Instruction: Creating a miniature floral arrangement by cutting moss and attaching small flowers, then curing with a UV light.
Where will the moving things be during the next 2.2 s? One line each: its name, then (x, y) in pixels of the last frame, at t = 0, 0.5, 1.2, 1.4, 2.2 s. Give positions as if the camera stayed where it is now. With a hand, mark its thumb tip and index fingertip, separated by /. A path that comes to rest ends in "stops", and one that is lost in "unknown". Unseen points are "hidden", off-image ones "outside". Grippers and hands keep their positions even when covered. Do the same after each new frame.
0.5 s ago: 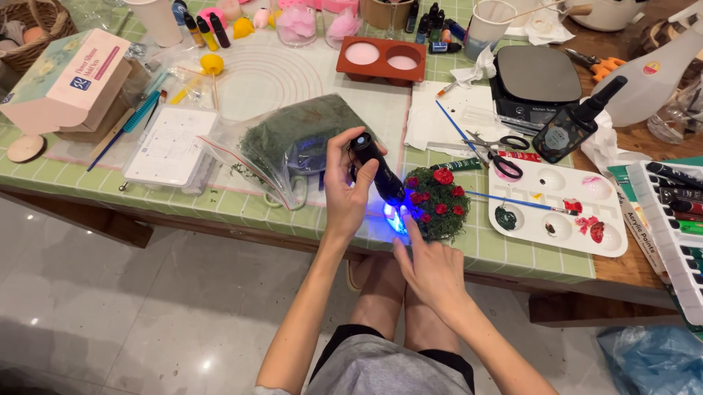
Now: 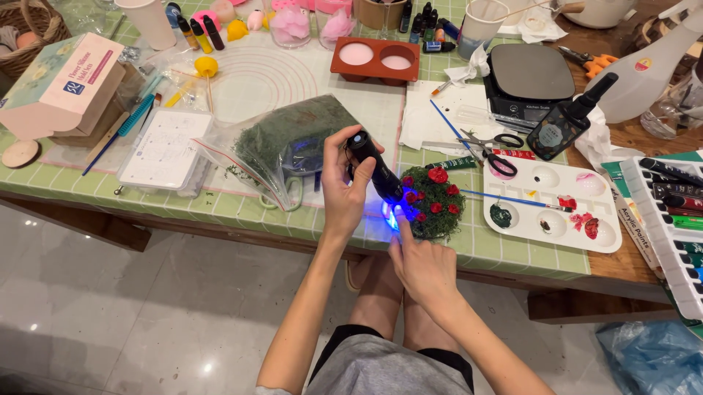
right hand: (394, 241)/(400, 210) (395, 242)/(400, 208) (380, 230)/(401, 204) (380, 232)/(397, 206) (386, 247)/(395, 213)

